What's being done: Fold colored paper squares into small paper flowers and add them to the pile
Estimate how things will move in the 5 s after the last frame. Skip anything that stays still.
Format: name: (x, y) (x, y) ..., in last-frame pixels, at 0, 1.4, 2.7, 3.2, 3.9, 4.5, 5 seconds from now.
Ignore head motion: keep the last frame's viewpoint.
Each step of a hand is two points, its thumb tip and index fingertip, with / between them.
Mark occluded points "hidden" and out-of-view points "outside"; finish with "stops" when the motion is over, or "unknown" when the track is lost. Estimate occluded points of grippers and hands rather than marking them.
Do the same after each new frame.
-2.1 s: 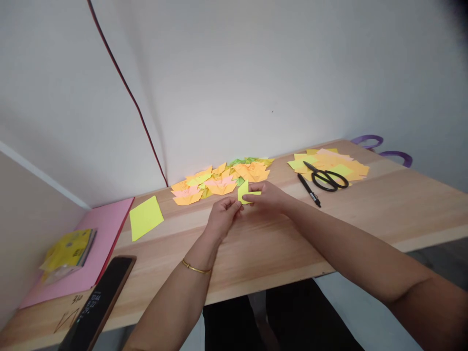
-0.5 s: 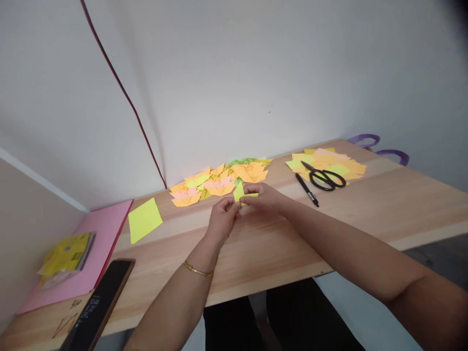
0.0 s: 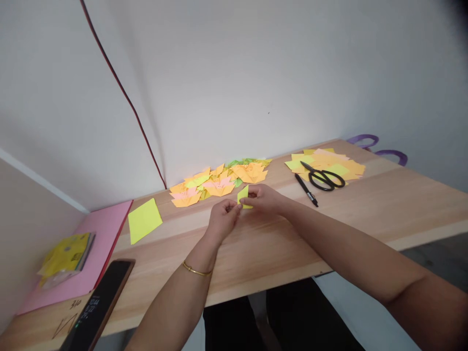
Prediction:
left hand: (243, 205)/(239, 213) (242, 204)/(239, 209) (241, 206)/(240, 207) (238, 204)/(238, 206) (241, 203)/(239, 207) (239, 202)/(237, 204) (236, 201)/(233, 203)
right hand: (242, 201)/(244, 204) (240, 199)/(243, 205) (242, 195)/(249, 200) (241, 194)/(253, 197) (242, 199)/(247, 203) (242, 203)/(243, 203) (243, 192)/(244, 193)

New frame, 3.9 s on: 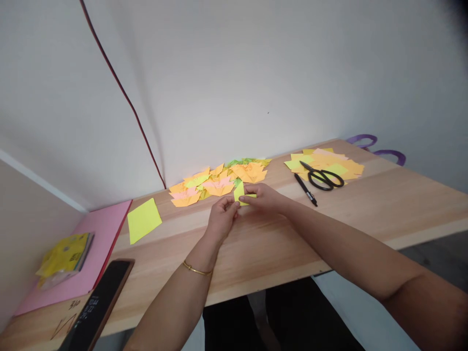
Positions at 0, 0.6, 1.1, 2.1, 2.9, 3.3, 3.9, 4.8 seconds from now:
right hand: (242, 199)/(246, 203) (242, 202)/(243, 202) (243, 192)/(244, 193) (240, 196)/(239, 200) unknown

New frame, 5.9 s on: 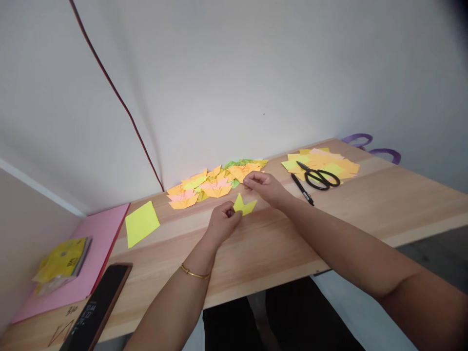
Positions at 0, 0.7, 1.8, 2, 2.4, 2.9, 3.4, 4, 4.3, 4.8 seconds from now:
folded yellow paper flower: (244, 207) (233, 198) (236, 203) (236, 202) (237, 204) (237, 206) (236, 205) stops
left hand: (243, 212)/(238, 218) (237, 204)/(237, 200) (240, 208)/(239, 210) unknown
right hand: (244, 182)/(245, 187) (238, 203)/(234, 201) (240, 202)/(241, 207) (239, 200)/(241, 206) (244, 212)/(245, 211) (245, 213)/(248, 212) (245, 209)/(244, 211) (246, 209)/(242, 211) (244, 205)/(241, 210) (241, 208)/(237, 206)

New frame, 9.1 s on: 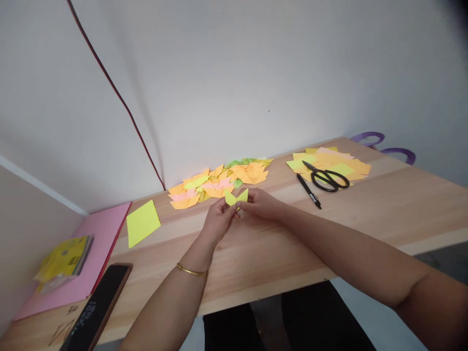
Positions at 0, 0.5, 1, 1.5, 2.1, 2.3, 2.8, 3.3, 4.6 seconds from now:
left hand: (239, 205)/(239, 204) (238, 206)/(237, 208) (238, 206)/(236, 212) (238, 206)/(234, 212) (238, 206)/(235, 209) (235, 204)/(232, 208) (233, 202)/(232, 205) (232, 204)/(228, 197) (232, 205)/(228, 208)
right hand: (238, 206)/(235, 206) (240, 202)/(237, 201) (239, 202)/(238, 201) (237, 201)/(238, 203) (239, 201)/(237, 200) (239, 204)/(234, 201) (239, 201)/(237, 199) (240, 197)/(237, 187) (242, 202)/(237, 186)

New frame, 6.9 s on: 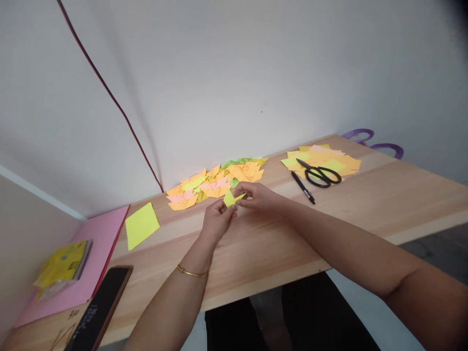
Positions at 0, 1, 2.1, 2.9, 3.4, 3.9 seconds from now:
folded yellow paper flower: (232, 199) (226, 198) (232, 200) (239, 198) (239, 206) (239, 205)
right hand: (239, 203)/(236, 197) (253, 186)/(251, 186) (242, 205)/(244, 206) (237, 203)/(234, 200) (236, 204)/(233, 206) (238, 204)/(236, 206)

